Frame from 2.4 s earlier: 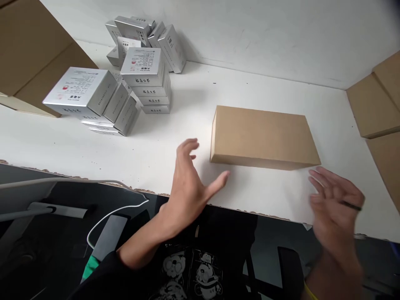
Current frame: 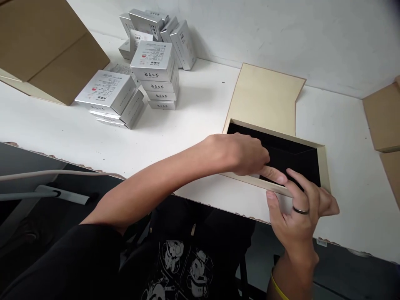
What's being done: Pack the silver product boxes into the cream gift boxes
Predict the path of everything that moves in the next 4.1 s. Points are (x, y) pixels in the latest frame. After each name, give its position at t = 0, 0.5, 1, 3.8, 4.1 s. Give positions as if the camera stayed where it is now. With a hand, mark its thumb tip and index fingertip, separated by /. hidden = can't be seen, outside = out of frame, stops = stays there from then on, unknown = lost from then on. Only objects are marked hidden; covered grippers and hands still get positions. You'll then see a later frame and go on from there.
cream gift box with tan lid: (276, 150) (271, 153) (271, 156) (253, 138) (270, 148)
silver product box: (225, 143) (240, 162) (240, 162) hidden hidden
silver product box: (106, 91) (106, 91) (63, 84) (228, 147) (227, 148)
silver product box: hidden hidden hidden (226, 67) outside
left hand: (269, 184)/(254, 176) (144, 87)/(99, 67) (100, 90)/(36, 75) (261, 185)/(259, 161) (257, 182)/(262, 161)
right hand: (269, 191)/(279, 183) (268, 193)/(282, 179) (264, 193)/(281, 177) (254, 29)/(244, 58) (247, 92)/(256, 95)

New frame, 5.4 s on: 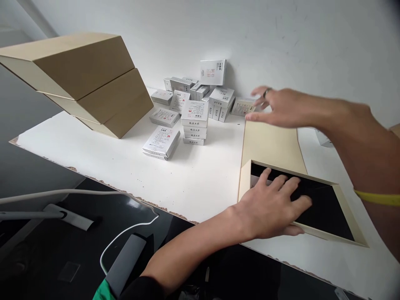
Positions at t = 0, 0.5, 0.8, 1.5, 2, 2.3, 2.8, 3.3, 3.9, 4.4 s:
silver product box: (258, 182) (272, 197) stops
silver product box: (162, 140) (162, 140) (155, 147) (321, 181) (294, 175) (342, 194) (345, 206) (372, 218) (330, 207) (349, 215)
left hand: (305, 225)/(304, 203) (171, 155)/(141, 144) (175, 149)/(139, 147) (330, 206)/(337, 187) (311, 193)/(308, 172) (389, 199)/(314, 180) (357, 219)/(304, 182) (333, 182)/(322, 180) (303, 184)/(295, 182) (298, 188)/(292, 184)

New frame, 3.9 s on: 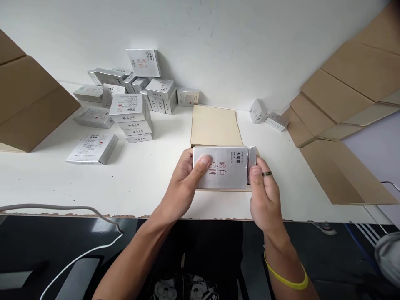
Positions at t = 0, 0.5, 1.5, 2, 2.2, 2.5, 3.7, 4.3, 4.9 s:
silver product box: (221, 167) (222, 169) (238, 148) (232, 168) (230, 175) (230, 175) (230, 175) hidden hidden
silver product box: (93, 148) (93, 148) (93, 148) (93, 148) (93, 148) (93, 148) (252, 158) (238, 171) (237, 176)
left hand: (209, 156)/(211, 156) (206, 160)/(209, 159) (171, 151)/(171, 147) (178, 164)/(177, 157) (159, 159)/(150, 152) (118, 161)/(67, 156) (205, 159)/(203, 162) (222, 198)/(220, 169) (219, 194)/(226, 172)
right hand: (252, 168)/(239, 152) (248, 179)/(250, 146) (239, 167)/(229, 143) (232, 181)/(225, 169) (239, 174)/(230, 165) (242, 167)/(238, 158) (247, 176)/(245, 153) (236, 183)/(227, 166) (235, 192)/(245, 184)

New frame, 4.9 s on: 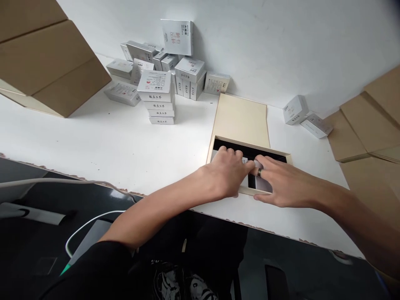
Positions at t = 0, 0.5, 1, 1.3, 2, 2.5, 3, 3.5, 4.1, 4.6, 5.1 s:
cream gift box with tan lid: (247, 152) (247, 152) (247, 152) (247, 152) (242, 157) (249, 159) (256, 163) (257, 163) (263, 163) (253, 175) (255, 174)
left hand: (236, 193)/(246, 171) (235, 189)/(251, 176) (240, 189)/(250, 171) (243, 200)/(247, 178) (202, 212)/(205, 200) (187, 188)/(183, 181) (198, 199)/(197, 184) (193, 199)/(191, 187) (192, 208)/(187, 193) (205, 186)/(190, 161) (211, 162)/(200, 143)
right hand: (253, 194)/(265, 189) (251, 197)/(265, 192) (264, 210)/(257, 185) (255, 115)/(253, 110) (243, 103)/(249, 98) (254, 93)/(257, 105) (282, 104)/(270, 110) (280, 121)/(273, 130) (296, 152)/(301, 110) (282, 217)/(310, 178) (257, 205)/(316, 195)

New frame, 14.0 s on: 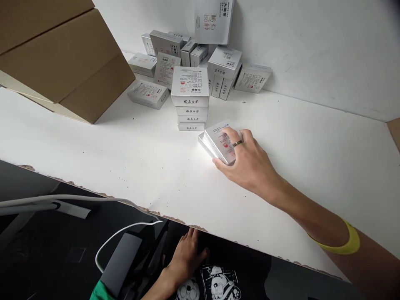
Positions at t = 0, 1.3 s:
silver product box: (252, 78) (280, 80)
silver product box: (224, 142) (236, 127)
right hand: (213, 159)/(220, 134) (283, 65)/(279, 106)

